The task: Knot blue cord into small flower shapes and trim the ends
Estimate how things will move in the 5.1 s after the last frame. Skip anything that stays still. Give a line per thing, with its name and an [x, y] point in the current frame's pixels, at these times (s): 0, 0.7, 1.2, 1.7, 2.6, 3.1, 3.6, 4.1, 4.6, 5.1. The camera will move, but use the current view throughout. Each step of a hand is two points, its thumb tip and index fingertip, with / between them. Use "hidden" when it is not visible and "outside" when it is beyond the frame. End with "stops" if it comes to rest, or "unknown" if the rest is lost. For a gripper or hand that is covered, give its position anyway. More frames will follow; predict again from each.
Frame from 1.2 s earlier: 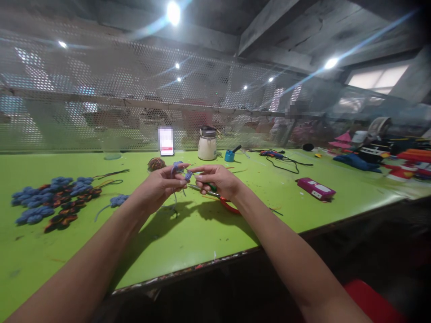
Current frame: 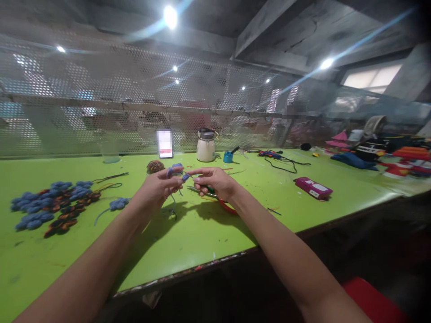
left hand: [186, 181]/[185, 169] [187, 183]/[187, 169] [186, 187]/[187, 169] [187, 186]/[189, 170] [185, 184]/[186, 167] [185, 187]/[187, 167] [186, 187]/[188, 168] [186, 188]/[188, 168] [181, 178]/[186, 171] [182, 169]/[187, 173]

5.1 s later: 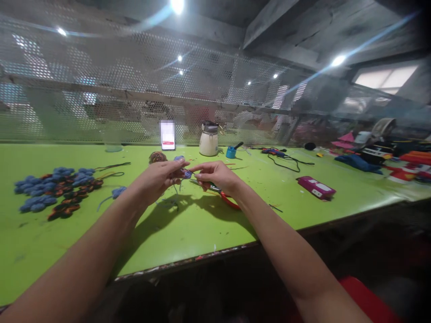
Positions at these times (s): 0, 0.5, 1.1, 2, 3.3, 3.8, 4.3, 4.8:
green-handled crochet hook: [209, 184] [208, 184] [209, 181] [207, 185] [199, 173] [197, 178] hidden hidden
left hand: [186, 160]/[190, 165] [190, 176]/[190, 164] [191, 176]/[190, 162] [189, 182]/[190, 163] [183, 176]/[187, 166] [186, 179]/[189, 172] [187, 184]/[190, 177] [182, 180]/[186, 181]
right hand: [194, 177]/[187, 171] [193, 179]/[187, 172] [196, 178]/[188, 170] [193, 181]/[186, 175] [196, 177]/[186, 169] [201, 180]/[187, 179] [204, 186]/[186, 183] [203, 187]/[184, 182]

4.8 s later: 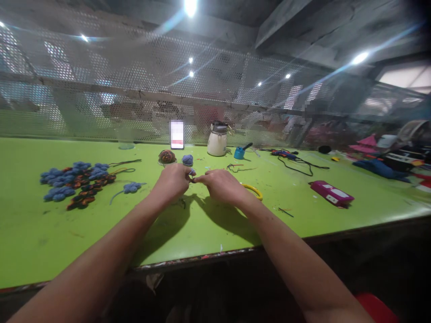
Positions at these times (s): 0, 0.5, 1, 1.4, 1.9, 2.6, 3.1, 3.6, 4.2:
blue cord flower piece: [191, 179] [193, 175] [193, 164] [192, 163] [190, 164] [193, 162] [195, 164] [195, 167] [196, 171]
green-handled crochet hook: hidden hidden [207, 183] [205, 170] [206, 170] [207, 168] [210, 171] stops
left hand: [190, 178]/[194, 180] [189, 172]/[194, 171] [193, 161]/[193, 152] [194, 163]/[191, 154] [191, 162]/[191, 155] [191, 167]/[190, 157] [195, 168]/[183, 139] [194, 170]/[180, 143] [176, 162]/[174, 165]
right hand: [211, 186]/[192, 181] [205, 183]/[192, 177] [195, 169]/[193, 162] [201, 171]/[192, 163] [205, 174]/[191, 164] [203, 172]/[193, 160] [202, 170]/[194, 159] [202, 172]/[193, 162] [206, 176]/[195, 168]

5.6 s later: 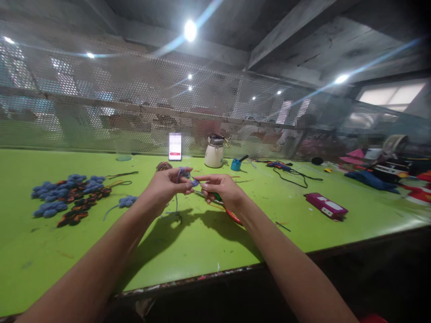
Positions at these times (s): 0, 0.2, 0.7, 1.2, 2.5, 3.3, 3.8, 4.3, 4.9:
blue cord flower piece: [195, 183] [195, 182] [194, 184] [196, 180] [194, 175] stops
green-handled crochet hook: [215, 195] [215, 195] [214, 195] [209, 196] [207, 178] [205, 178] [214, 190] stops
left hand: [197, 186]/[193, 171] [197, 185]/[194, 170] [197, 186]/[194, 168] [199, 180]/[193, 163] [194, 176]/[190, 159] [192, 176]/[188, 160] [191, 176]/[185, 170] [194, 178]/[183, 157] [191, 179]/[181, 157]
right hand: [201, 187]/[193, 179] [200, 187]/[193, 178] [199, 188]/[192, 181] [197, 181]/[194, 175] [203, 182]/[199, 176] [204, 182]/[200, 179] [202, 182]/[198, 179] [202, 182]/[194, 167] [203, 181]/[195, 168]

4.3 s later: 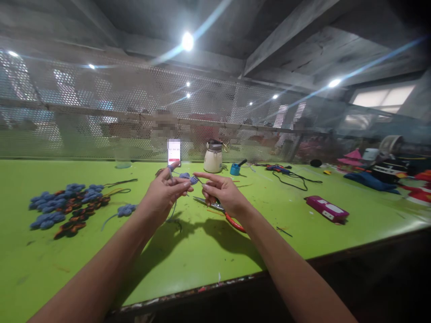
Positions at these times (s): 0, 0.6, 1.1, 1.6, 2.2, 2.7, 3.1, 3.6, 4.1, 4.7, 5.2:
blue cord flower piece: [193, 180] [194, 180] [194, 182] [194, 182] [194, 182] [193, 183] [192, 192] [195, 183] stops
left hand: [193, 185]/[182, 163] [190, 186]/[180, 164] [195, 187]/[181, 165] [193, 187]/[182, 168] [195, 187]/[182, 165] [195, 184]/[180, 165] [195, 194]/[185, 163] [196, 184]/[179, 165] [191, 188]/[187, 175] [192, 184]/[185, 171] [193, 186]/[186, 171]
right hand: [201, 188]/[193, 174] [202, 188]/[194, 175] [202, 190]/[194, 176] [202, 189]/[196, 178] [202, 188]/[196, 177] [201, 191]/[193, 179] [197, 197]/[190, 190] [199, 185]/[197, 182] [197, 189]/[191, 177] [198, 190]/[192, 176] [198, 186]/[192, 177]

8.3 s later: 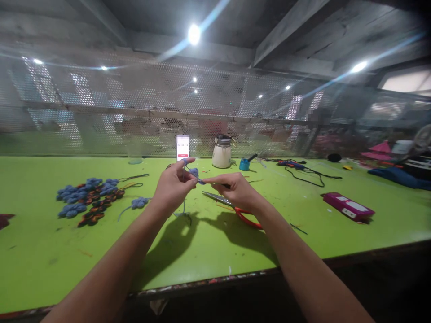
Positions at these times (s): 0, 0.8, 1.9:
right hand: [214, 187]/[202, 182] [204, 187]/[199, 180] [209, 189]/[196, 181]

